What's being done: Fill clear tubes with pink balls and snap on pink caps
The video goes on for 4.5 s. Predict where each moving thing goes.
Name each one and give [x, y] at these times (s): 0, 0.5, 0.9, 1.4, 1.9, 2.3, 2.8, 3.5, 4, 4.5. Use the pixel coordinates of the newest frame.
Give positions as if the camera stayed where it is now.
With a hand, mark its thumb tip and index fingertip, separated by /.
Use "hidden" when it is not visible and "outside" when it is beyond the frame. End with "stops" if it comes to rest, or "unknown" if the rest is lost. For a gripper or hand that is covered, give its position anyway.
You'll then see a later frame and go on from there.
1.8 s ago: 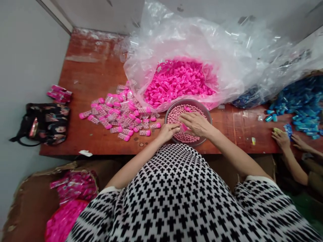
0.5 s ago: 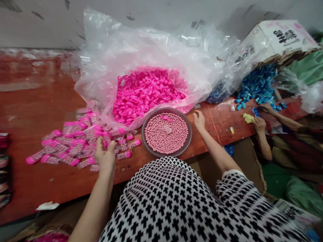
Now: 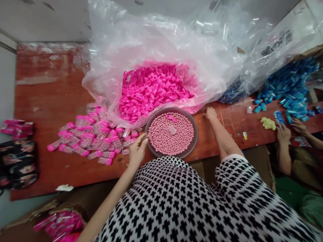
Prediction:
clear plastic tube: [194, 119] [179, 131] [166, 142] [162, 144] [154, 145] [151, 143] [156, 144] [150, 143] [154, 150] [152, 150]
pink cap: [171, 118] [171, 118] [171, 118] [171, 118] [171, 118] [169, 119] [162, 140] [157, 140] [161, 150] [159, 145]
left hand: [148, 139]/[147, 133] [153, 144]/[155, 138] [156, 145]/[156, 138] [162, 143]/[165, 137] [156, 145]/[159, 139] [155, 142]/[157, 135] [158, 143]/[162, 138] [154, 143]/[156, 136] [157, 150]/[160, 145] [154, 148]/[158, 142]
right hand: [205, 114]/[207, 111] [178, 139]/[178, 140] [165, 143]/[165, 140] [165, 146]/[163, 139] [175, 127]/[175, 126] [168, 119]/[171, 117] [161, 144]/[164, 140] [160, 147]/[159, 138] [161, 150]/[159, 147] [157, 143]/[155, 144]

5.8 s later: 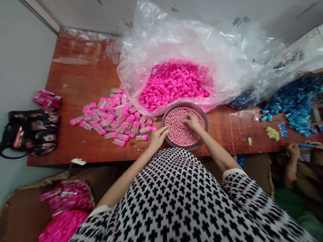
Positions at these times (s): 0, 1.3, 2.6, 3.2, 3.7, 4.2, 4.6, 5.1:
clear plastic tube: [185, 119] [179, 124] [177, 122] [175, 120] [175, 109] [184, 116] [181, 118] [178, 126]
pink cap: hidden hidden hidden hidden [195, 93] [188, 113] [189, 113] [181, 126]
left hand: [168, 131]/[169, 127] [176, 126]/[178, 122] [177, 122]/[176, 120] [176, 122]/[175, 121] [177, 111]/[178, 110] [183, 117]/[184, 114] [181, 121]/[182, 117] [179, 127]/[183, 125]
right hand: [183, 121]/[185, 119] [180, 129]/[180, 124] [200, 100]/[198, 100] [190, 87]/[192, 84] [196, 95]/[195, 91] [190, 115]/[187, 112] [189, 118]/[186, 111] [182, 128]/[178, 124]

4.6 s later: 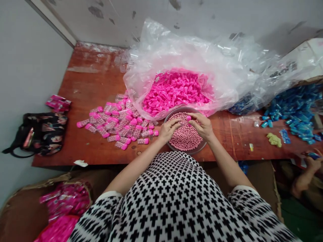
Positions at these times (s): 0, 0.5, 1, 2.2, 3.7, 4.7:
clear plastic tube: [181, 122] [178, 129] [173, 122] hidden hidden hidden
pink cap: [189, 118] [181, 130] [178, 121] hidden hidden hidden
left hand: [181, 124]/[183, 121] [179, 131]/[183, 129] [176, 124]/[177, 120] [144, 120]/[140, 114] [161, 101]/[159, 102] [163, 102]/[162, 104]
right hand: [189, 122]/[186, 115] [182, 131]/[178, 128] [189, 123]/[185, 120] [174, 103]/[176, 91] [204, 104]/[204, 104] [212, 108]/[211, 109]

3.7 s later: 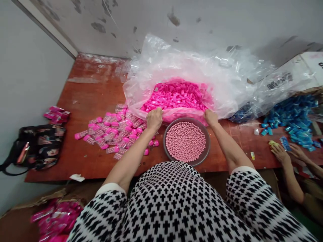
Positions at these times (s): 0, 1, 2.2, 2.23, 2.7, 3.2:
left hand: [162, 113]/[160, 113] [164, 113]/[163, 114] [159, 153]/[161, 149] [159, 153]/[161, 148] [148, 166]/[150, 161] [129, 201]/[130, 195]
right hand: [205, 114]/[205, 113] [212, 118]/[212, 118] [195, 105]/[196, 104] [196, 105]/[196, 104] [195, 115]/[197, 108] [163, 144]/[159, 139]

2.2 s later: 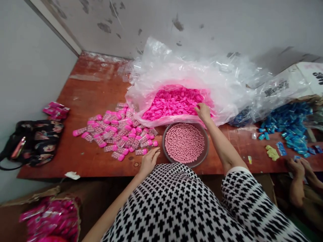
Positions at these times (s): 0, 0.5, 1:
left hand: [158, 152]/[160, 148] [145, 165]/[148, 160] [125, 201]/[125, 195]
right hand: [196, 107]/[196, 106] [195, 116]/[197, 110] [162, 143]/[159, 138]

